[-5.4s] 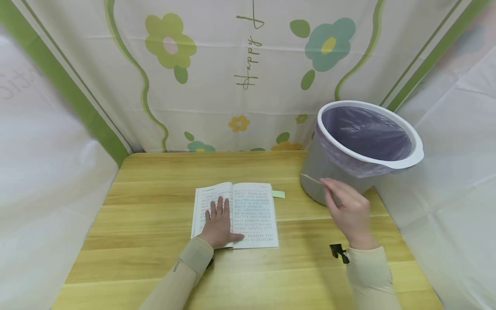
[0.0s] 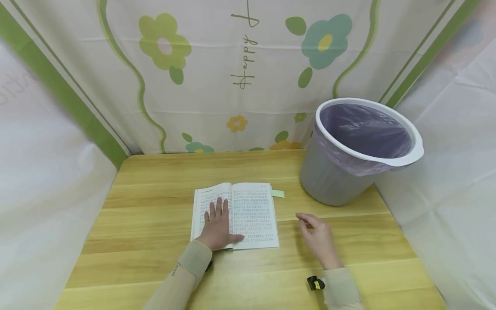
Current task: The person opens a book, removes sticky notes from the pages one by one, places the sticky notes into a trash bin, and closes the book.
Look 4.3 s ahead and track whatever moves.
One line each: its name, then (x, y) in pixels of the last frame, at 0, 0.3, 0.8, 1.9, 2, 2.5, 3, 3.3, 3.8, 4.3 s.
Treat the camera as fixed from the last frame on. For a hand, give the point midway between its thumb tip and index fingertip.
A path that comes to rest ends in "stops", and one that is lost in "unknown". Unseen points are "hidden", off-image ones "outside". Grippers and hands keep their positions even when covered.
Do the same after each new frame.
right hand: (299, 220) (293, 224) (284, 227) (276, 213) (276, 212) (272, 207) (272, 205) (271, 206) (268, 205) (262, 203)

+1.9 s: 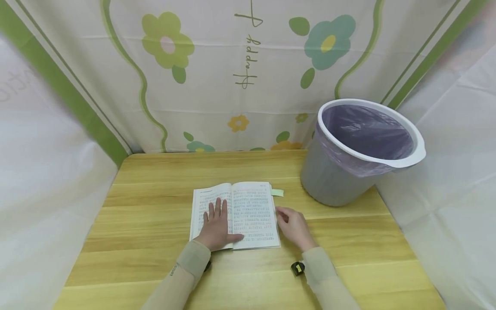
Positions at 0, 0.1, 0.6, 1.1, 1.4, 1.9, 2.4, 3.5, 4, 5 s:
right hand: (277, 213) (277, 212) (273, 207) (273, 205) (272, 206) (269, 205) (263, 203) (251, 205) (231, 212) (255, 219)

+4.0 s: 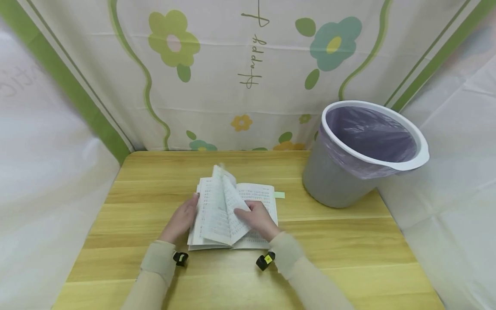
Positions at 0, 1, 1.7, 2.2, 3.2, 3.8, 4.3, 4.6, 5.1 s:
left hand: (195, 197) (197, 205) (205, 206) (229, 218) unknown
right hand: (233, 211) (257, 219) (269, 233) (272, 235) (255, 217) (250, 216) (249, 217) (253, 217) (256, 215)

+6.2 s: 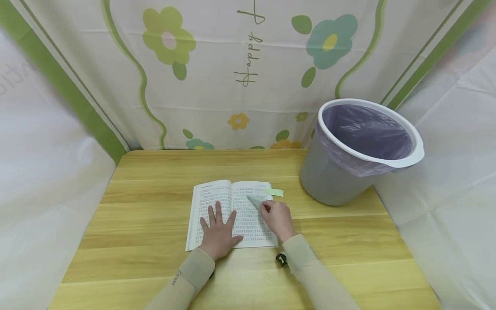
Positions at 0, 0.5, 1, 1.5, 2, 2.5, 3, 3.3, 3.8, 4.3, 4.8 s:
pale green square sticky note: (257, 201) (260, 200) (266, 197) (274, 197) (284, 198) (297, 194) (325, 178) (352, 162) (375, 137) (371, 132) (365, 135)
right hand: (260, 207) (265, 203) (272, 199) (281, 197) (292, 199) (309, 197) (342, 187) (372, 172) (399, 143) (391, 131) (382, 132)

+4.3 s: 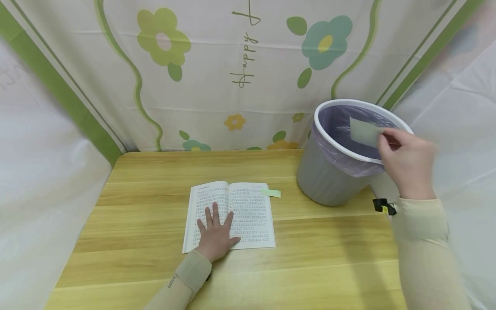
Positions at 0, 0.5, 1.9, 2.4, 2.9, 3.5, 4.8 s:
right hand: (386, 132) (377, 133) (348, 154) (311, 183) (294, 200) (285, 200) (273, 193)

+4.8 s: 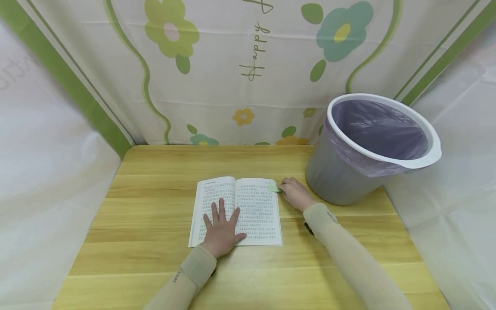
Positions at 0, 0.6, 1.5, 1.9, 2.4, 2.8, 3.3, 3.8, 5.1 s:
light green sticky note strip: (275, 188) (276, 189) (273, 188) (275, 185) (288, 171) (311, 158) (376, 125) (385, 127) hidden
right hand: (281, 191) (281, 191) (277, 191) (281, 185) (295, 174) (324, 159) (389, 129) (397, 129) (403, 121)

